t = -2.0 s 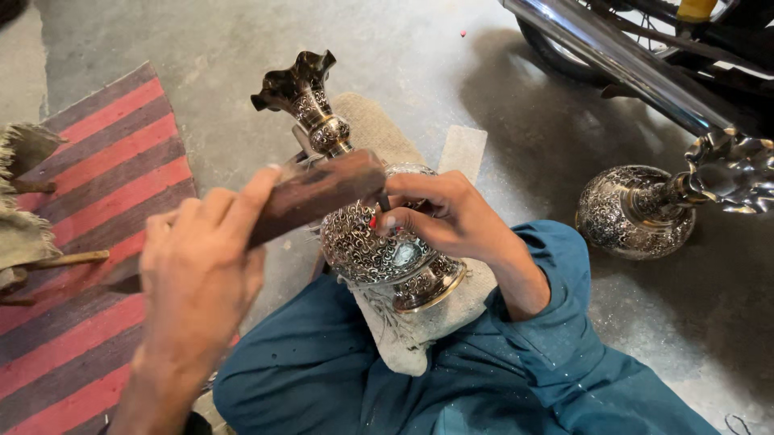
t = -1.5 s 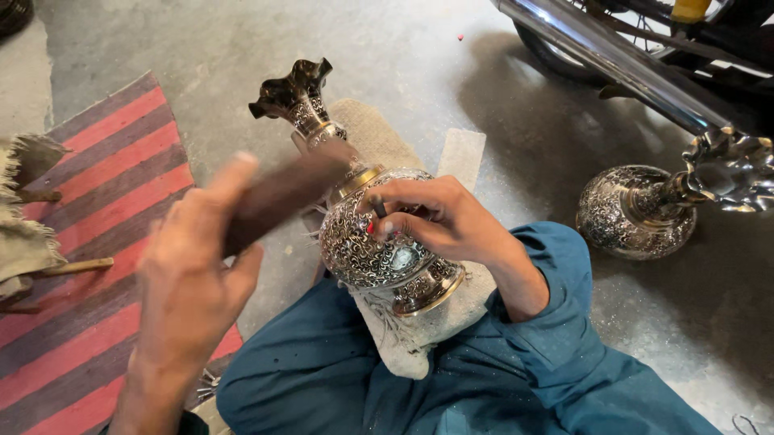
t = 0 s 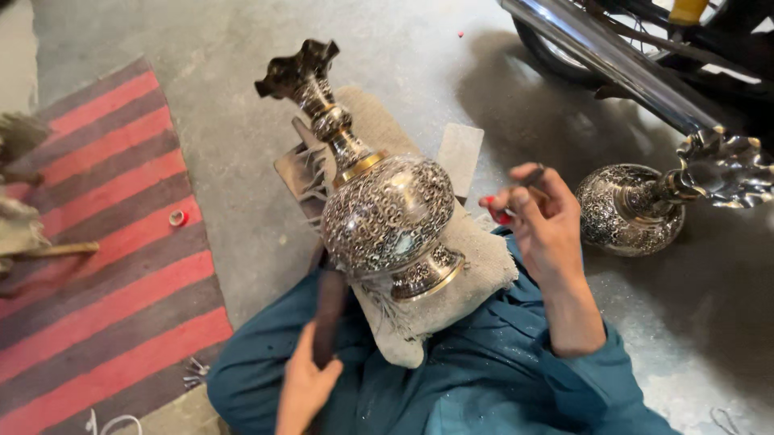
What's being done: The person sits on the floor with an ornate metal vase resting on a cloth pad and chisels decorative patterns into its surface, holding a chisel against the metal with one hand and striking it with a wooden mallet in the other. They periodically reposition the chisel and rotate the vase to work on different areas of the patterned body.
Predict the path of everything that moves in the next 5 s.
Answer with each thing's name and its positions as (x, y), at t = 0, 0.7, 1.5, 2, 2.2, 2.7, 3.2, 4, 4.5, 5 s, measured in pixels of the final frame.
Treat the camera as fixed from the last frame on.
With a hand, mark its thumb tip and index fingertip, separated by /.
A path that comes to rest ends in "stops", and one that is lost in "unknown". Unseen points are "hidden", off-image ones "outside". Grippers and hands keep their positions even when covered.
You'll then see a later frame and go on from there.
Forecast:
dark wooden mallet stick: (323, 336) (333, 326) (313, 334) (244, 261) (259, 204) (284, 167) (217, 165) (286, 141) (286, 131) (291, 137)
small metal chisel: (520, 187) (509, 179) (426, 196) (418, 193) (416, 195) (413, 194) (408, 196) stops
left hand: (334, 350)/(307, 310) (410, 292)/(445, 257) (337, 343)/(323, 337) (262, 279)/(225, 213) (248, 252)/(245, 152) (277, 192)/(309, 95) (262, 169)/(312, 111) (261, 188)/(292, 103) (277, 185)/(290, 100) (261, 191)/(291, 106)
right hand: (521, 191)/(520, 175) (510, 174)/(518, 161) (417, 208)/(418, 182) (409, 205)/(416, 180) (407, 207)/(412, 183) (400, 206)/(406, 181) (398, 208)/(402, 181) (398, 208)/(400, 182) stops

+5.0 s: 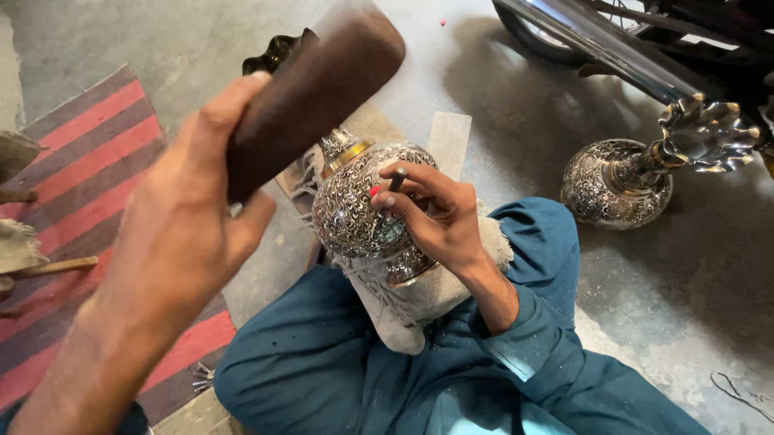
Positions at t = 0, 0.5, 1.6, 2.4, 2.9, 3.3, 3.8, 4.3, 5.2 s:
dark wooden mallet stick: (276, 130) (245, 180) (273, 162) (237, 231) (293, 295) (265, 251) (268, 173) (244, 182) (259, 128)
small metal chisel: (394, 185) (392, 189) (386, 188) (441, 157) (402, 176) (391, 182) (386, 183) (398, 166) (391, 167)
left hand: (252, 188)/(273, 101) (249, 196)/(278, 126) (249, 207)/(277, 120) (248, 259)/(226, 202) (343, 286)/(316, 274) (280, 270)/(252, 225) (239, 218)/(256, 132) (232, 232)/(220, 141) (245, 163)/(262, 73)
right hand: (387, 200)/(384, 172) (386, 198)/(380, 175) (383, 201)/(374, 187) (428, 169)/(425, 145) (395, 191)/(387, 168) (387, 195)/(382, 172) (382, 198)/(375, 173) (389, 180)/(384, 158) (382, 179)/(384, 158)

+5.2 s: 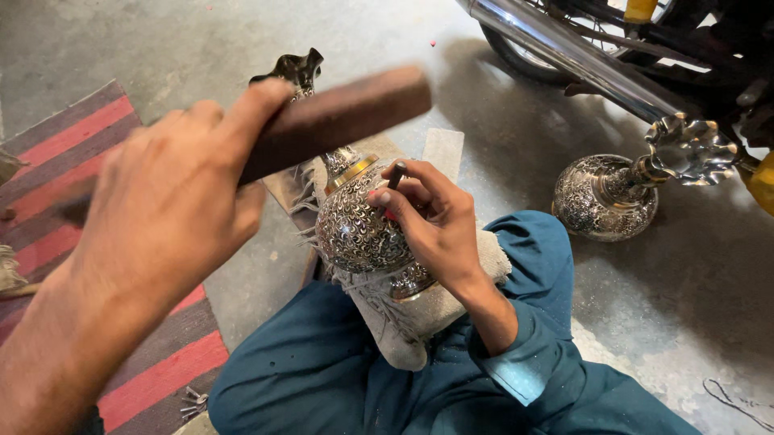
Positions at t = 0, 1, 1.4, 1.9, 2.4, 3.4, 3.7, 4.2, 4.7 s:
dark wooden mallet stick: (266, 145) (274, 132) (243, 155) (267, 136) (265, 128) (258, 136) (247, 162) (261, 171) (256, 152)
small metal chisel: (393, 182) (389, 180) (389, 180) (386, 184) (385, 185) (383, 190) (383, 193) (385, 189) (383, 198)
left hand: (250, 180)/(271, 91) (245, 184)/(269, 102) (242, 173)/(266, 117) (241, 189)/(262, 105) (245, 189)/(261, 111) (248, 188)/(258, 106) (239, 185)/(256, 112) (244, 216)/(245, 146) (255, 208)/(248, 118)
right hand: (384, 194)/(386, 174) (381, 194)/(380, 168) (380, 195)/(378, 171) (379, 198)/(375, 172) (380, 201)/(374, 176) (380, 205)/(373, 177) (380, 207)/(373, 178) (382, 204)/(376, 180) (380, 213)/(373, 188)

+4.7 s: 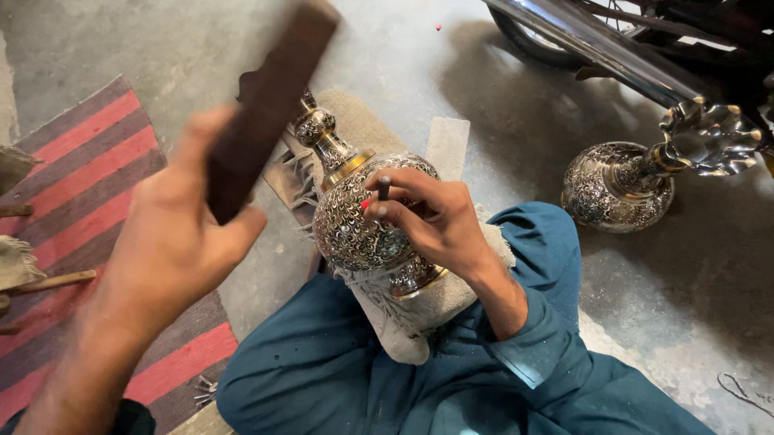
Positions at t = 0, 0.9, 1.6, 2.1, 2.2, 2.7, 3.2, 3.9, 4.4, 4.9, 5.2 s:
dark wooden mallet stick: (248, 151) (266, 149) (255, 133) (264, 304) (299, 325) (319, 339) (319, 339) (319, 339) (319, 339) (320, 338) (294, 331)
small metal chisel: (382, 193) (386, 186) (385, 185) (506, 168) (513, 176) (427, 44) outside (422, 134) (369, 199) (362, 204) (358, 208)
left hand: (251, 206)/(240, 116) (243, 211)/(246, 99) (239, 195)/(254, 107) (282, 317)/(253, 282) (312, 341)/(287, 305) (570, 339)/(529, 323) outside/(609, 429) (463, 268)/(458, 244) (435, 296)/(434, 283) (346, 348)/(325, 339) (331, 335)/(301, 323)
right hand: (379, 208)/(372, 183) (380, 202)/(375, 175) (380, 202)/(376, 170) (500, 171)/(499, 156) (511, 182)/(509, 168) (404, 46)/(404, 27) outside (425, 154)/(410, 135) (387, 220)/(357, 197) (379, 225)/(355, 206) (377, 226)/(344, 202)

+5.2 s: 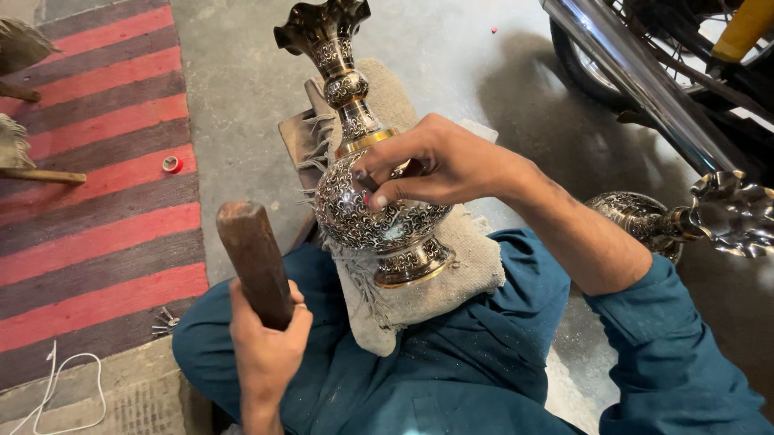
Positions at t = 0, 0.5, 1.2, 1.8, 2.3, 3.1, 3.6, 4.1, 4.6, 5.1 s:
dark wooden mallet stick: (266, 288) (247, 231) (232, 218) (249, 212) (233, 211) (258, 232) (253, 198) (275, 192) (255, 193) (236, 193)
left hand: (302, 303)/(275, 282) (276, 259)/(226, 194) (257, 243)/(230, 163) (251, 234)/(219, 162) (260, 226)/(220, 154) (292, 263)/(260, 223) (267, 238)/(230, 163) (259, 231)/(241, 145) (253, 224)/(227, 149) (258, 223)/(229, 148)
right hand: (379, 207)/(353, 173) (375, 207)/(353, 171) (376, 207)/(359, 181) (377, 200)/(354, 180) (383, 202)/(359, 177) (374, 200)/(349, 162) (374, 197)/(352, 168) (379, 198)/(370, 182) (378, 199)/(360, 180) (380, 198)/(356, 173)

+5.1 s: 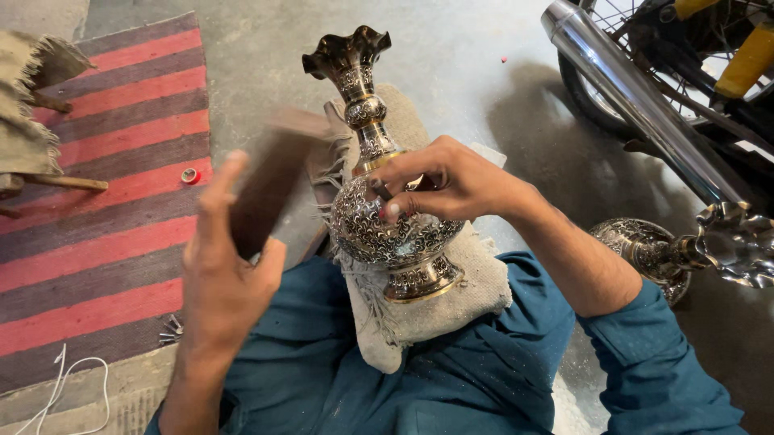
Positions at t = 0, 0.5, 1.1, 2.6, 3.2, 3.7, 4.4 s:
dark wooden mallet stick: (260, 205) (232, 201) (276, 213) (271, 270) (273, 246) (284, 234) (271, 235)
small metal chisel: (382, 193) (383, 191) (375, 194) (365, 198) stops
left hand: (274, 235)/(253, 164) (274, 235)/(251, 168) (263, 243)/(255, 181) (305, 294)/(272, 264) (286, 268)/(253, 201) (278, 268)/(259, 205) (272, 254)/(245, 193)
right hand: (391, 215)/(370, 190) (393, 216)/(372, 197) (385, 214)/(362, 196) (382, 224)/(358, 212) (379, 221)/(361, 211) (379, 222)/(365, 216) (377, 219)/(353, 214)

